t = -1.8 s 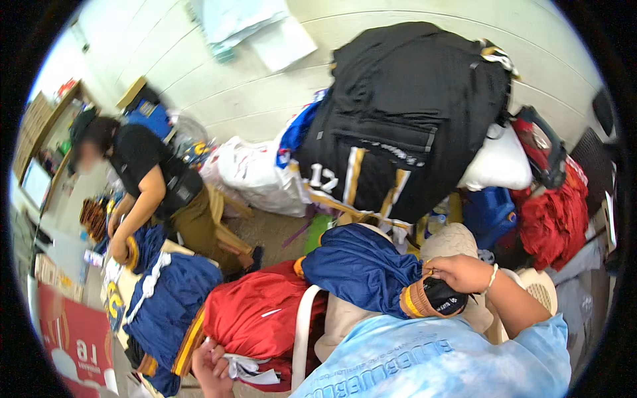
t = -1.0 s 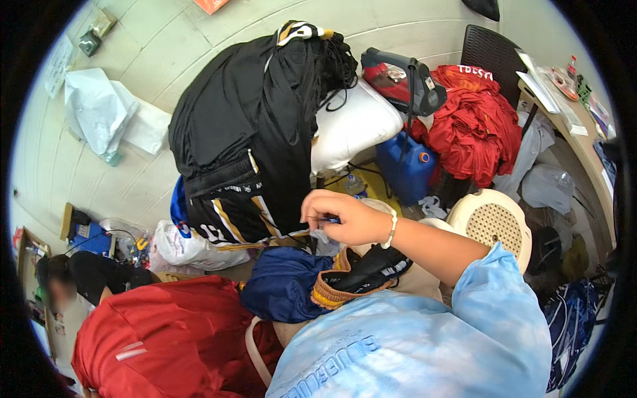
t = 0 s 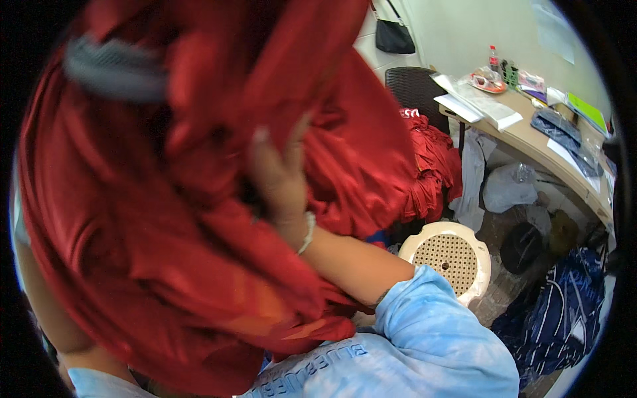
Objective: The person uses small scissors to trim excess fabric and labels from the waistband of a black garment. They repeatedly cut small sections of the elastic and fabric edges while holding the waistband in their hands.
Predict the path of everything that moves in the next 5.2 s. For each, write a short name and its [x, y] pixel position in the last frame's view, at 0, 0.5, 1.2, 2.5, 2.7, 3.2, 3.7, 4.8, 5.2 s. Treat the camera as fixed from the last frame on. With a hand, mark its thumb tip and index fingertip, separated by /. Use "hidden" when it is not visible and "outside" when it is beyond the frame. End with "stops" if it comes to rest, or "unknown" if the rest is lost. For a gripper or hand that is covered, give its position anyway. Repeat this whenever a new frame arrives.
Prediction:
bunch of red jerseys: [189, 199] [272, 231] [280, 237] [376, 125] [387, 168] [366, 197] stops
navy shorts with black inner waistband: [272, 343] [272, 343] [272, 343] [272, 343] [272, 343] [272, 343] [298, 339] [267, 355] [255, 354]
small blue-handled thread snips: hidden hidden hidden hidden hidden hidden hidden [272, 317] [282, 302]
left hand: [210, 147]/[210, 127] [232, 152]/[228, 126] [176, 178]/[172, 141] [282, 19]/outside [242, 154]/[253, 112] [217, 315]/[219, 292] [294, 317]/[291, 322] [249, 349]/[239, 340] [240, 336]/[248, 340]
right hand: [204, 174]/[206, 121] [301, 162]/[295, 140] [327, 169]/[318, 154] [416, 79]/[413, 71] [402, 137]/[397, 133] [393, 151]/[392, 151] [317, 280]/[314, 275] [264, 326]/[267, 330] [276, 313]/[266, 295]

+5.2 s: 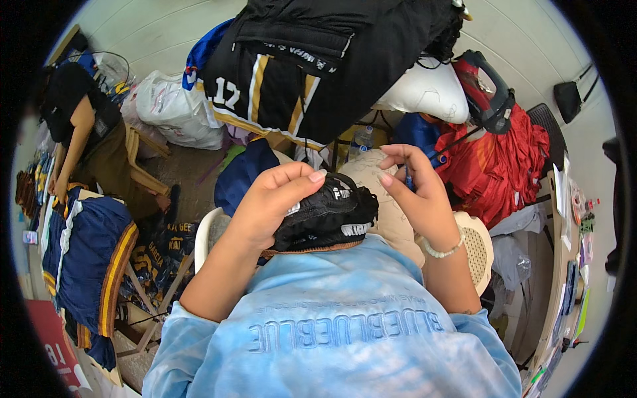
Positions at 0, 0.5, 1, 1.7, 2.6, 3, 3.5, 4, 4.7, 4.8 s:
navy shorts with black inner waistband: [320, 214] [315, 212] [314, 218] [314, 222] [319, 218] [317, 219] [313, 222] [316, 222] [304, 215] [303, 217]
small blue-handled thread snips: [400, 175] [379, 200] [371, 213] [356, 217] [462, 195] [387, 218] [365, 219] [354, 228] [354, 235] [331, 234]
left hand: [321, 174]/[324, 187] [308, 172]/[315, 176] [315, 176]/[325, 188] [315, 176]/[324, 193] [317, 182]/[321, 194] [310, 184]/[315, 195] [312, 185]/[318, 196] [318, 190]/[322, 201] [302, 165]/[316, 175] [304, 166]/[319, 177]
right hand: [381, 180]/[384, 150] [364, 218]/[366, 189] [348, 229]/[348, 199] [347, 234]/[354, 205] [483, 186]/[457, 164] [379, 241]/[390, 205] [362, 239]/[374, 209] [355, 244]/[361, 218] [344, 231]/[330, 206] [335, 225]/[317, 209]

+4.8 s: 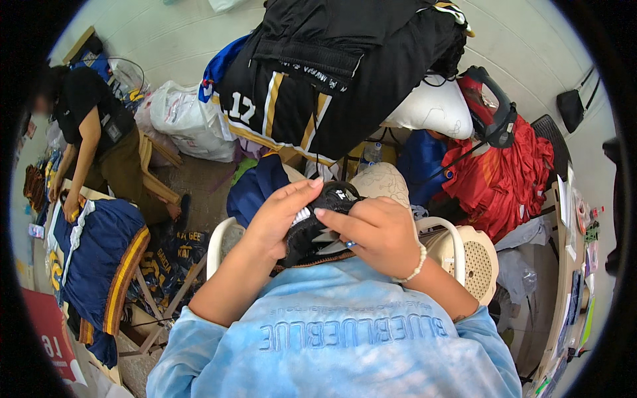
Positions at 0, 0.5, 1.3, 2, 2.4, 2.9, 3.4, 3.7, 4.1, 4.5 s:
navy shorts with black inner waistband: [314, 229] [313, 222] [305, 229] [291, 244] [259, 206] [328, 227] [328, 220] [331, 225] [318, 225] [313, 225]
small blue-handled thread snips: [340, 243] [466, 189] [355, 221] [398, 200] [371, 239] [442, 196] [435, 188] [428, 185] [396, 206] [365, 228]
left hand: [317, 179]/[331, 190] [309, 182]/[312, 180] [303, 202]/[299, 188] [332, 225]/[330, 206] [350, 256]/[350, 245] [301, 237]/[305, 212] [282, 214]/[292, 184] [318, 226]/[329, 192] [307, 203]/[317, 188] [300, 198]/[309, 184]
right hand: [345, 235]/[328, 219] [443, 179]/[448, 180] [352, 239]/[358, 204] [381, 216]/[389, 189] [349, 266]/[352, 232] [411, 197]/[412, 204] [414, 185]/[407, 198] [406, 187]/[399, 197] [371, 213]/[385, 188] [358, 247]/[369, 212]

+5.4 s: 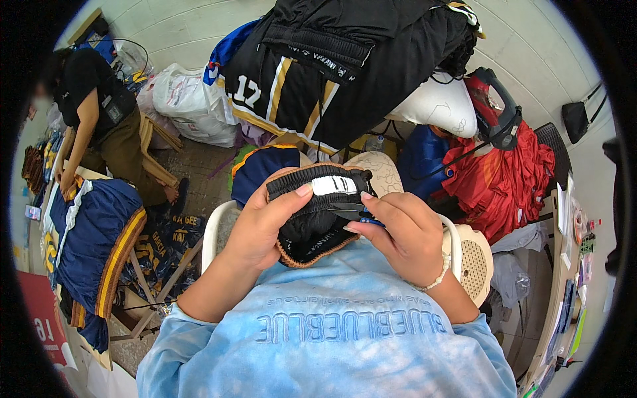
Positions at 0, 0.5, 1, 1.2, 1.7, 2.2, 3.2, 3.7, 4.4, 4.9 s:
navy shorts with black inner waistband: [317, 213] [318, 209] [319, 212] [318, 211] [319, 210] [311, 214] [311, 213] [317, 201] [331, 207] [326, 216]
small blue-handled thread snips: [360, 214] [391, 202] [411, 220] [511, 188] [503, 191] [462, 199] [474, 194] [385, 179] [406, 174] [390, 186]
left hand: [307, 187]/[318, 174] [298, 182]/[316, 168] [306, 189]/[323, 179] [299, 184]/[318, 173] [295, 182]/[317, 172] [281, 193]/[303, 182] [279, 195]/[299, 180] [294, 166]/[309, 158] [314, 182]/[324, 167] [327, 184]/[325, 196]
right hand: [357, 230]/[369, 199] [365, 219]/[381, 180] [390, 212]/[386, 201] [493, 163]/[498, 160] [489, 168]/[503, 158] [455, 194]/[454, 194] [462, 190]/[458, 186] [366, 182]/[354, 185] [386, 174]/[376, 180] [357, 186]/[366, 168]

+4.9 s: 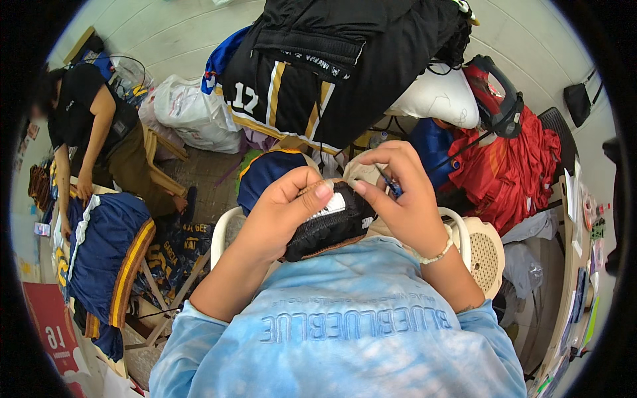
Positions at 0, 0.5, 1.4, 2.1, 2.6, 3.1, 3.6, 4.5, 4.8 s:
navy shorts with black inner waistband: [326, 219] [322, 221] [316, 213] [317, 218] [328, 227] [341, 211] [343, 206] [351, 210] [352, 214]
small blue-handled thread snips: [390, 184] [387, 240] [361, 222] [366, 221] [398, 206] [454, 180] [454, 178] [424, 184] [421, 187]
left hand: [325, 187]/[325, 198] [323, 179]/[322, 193] [310, 173]/[328, 174] [317, 177]/[328, 184] [340, 215]/[345, 226] [298, 234]/[301, 217] [287, 203]/[302, 199] [356, 243]/[352, 220] [363, 247]/[351, 227]
right hand: [357, 187]/[365, 167] [357, 231]/[348, 215] [351, 239]/[361, 207] [354, 233]/[364, 208] [366, 214]/[356, 192] [438, 186]/[426, 198] [440, 178]/[429, 191] [416, 192]/[398, 197] [413, 195]/[391, 200]

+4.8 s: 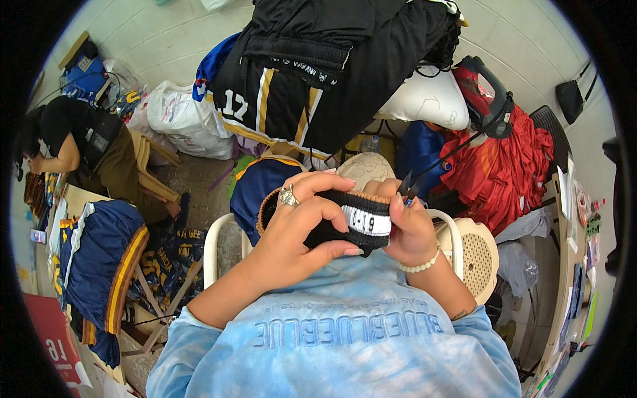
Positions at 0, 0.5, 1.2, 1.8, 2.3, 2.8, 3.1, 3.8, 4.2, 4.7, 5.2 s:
navy shorts with black inner waistband: [338, 219] [321, 216] [316, 212] [318, 207] [302, 217] [318, 196] [302, 205] [334, 202] [332, 195] [302, 205] [291, 210]
small blue-handled thread snips: [407, 191] [412, 190] [430, 187] [430, 184] [368, 201] [440, 149] [410, 165] [443, 151] [452, 155] [388, 193] [347, 236]
left hand: [351, 251]/[338, 232] [227, 158]/[199, 120] [250, 186]/[267, 186] [249, 181]/[264, 181] [295, 208]/[296, 202] [255, 183]/[274, 170] [217, 173]/[242, 173] [290, 244]/[293, 215] [264, 197]/[282, 190] [267, 178]/[279, 179] [281, 184]/[278, 198]
right hand: [399, 199]/[378, 204] [402, 197]/[382, 203] [419, 194]/[409, 196] [420, 188]/[406, 191] [336, 210]/[327, 185] [411, 154]/[401, 158] [385, 170]/[378, 173] [430, 147]/[417, 151] [434, 153]/[427, 152] [360, 195]/[356, 172] [332, 234]/[314, 231]

